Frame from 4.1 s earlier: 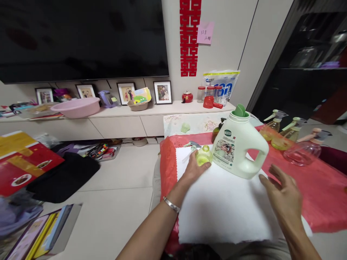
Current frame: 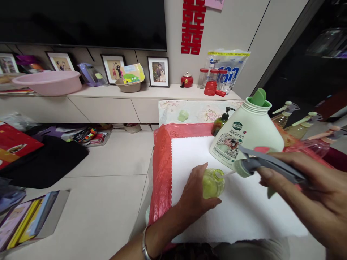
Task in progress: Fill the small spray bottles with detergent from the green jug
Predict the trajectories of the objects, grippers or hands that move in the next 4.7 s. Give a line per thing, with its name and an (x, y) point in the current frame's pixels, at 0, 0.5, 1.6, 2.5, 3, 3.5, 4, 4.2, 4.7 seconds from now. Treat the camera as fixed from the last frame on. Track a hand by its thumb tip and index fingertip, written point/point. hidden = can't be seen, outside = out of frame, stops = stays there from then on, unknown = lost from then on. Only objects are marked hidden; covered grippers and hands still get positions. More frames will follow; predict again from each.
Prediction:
grey and green trigger spray head: hidden (228, 169) (221, 173) (215, 175) (214, 173) (214, 171) (214, 168) stops
left hand: (220, 203)/(208, 166) (222, 182)/(219, 168) (217, 180)/(219, 166) (215, 178)/(221, 169) (218, 177)/(217, 171) (213, 174)/(208, 168) (212, 173)/(201, 161) (213, 174)/(202, 166) (212, 172)/(201, 162)

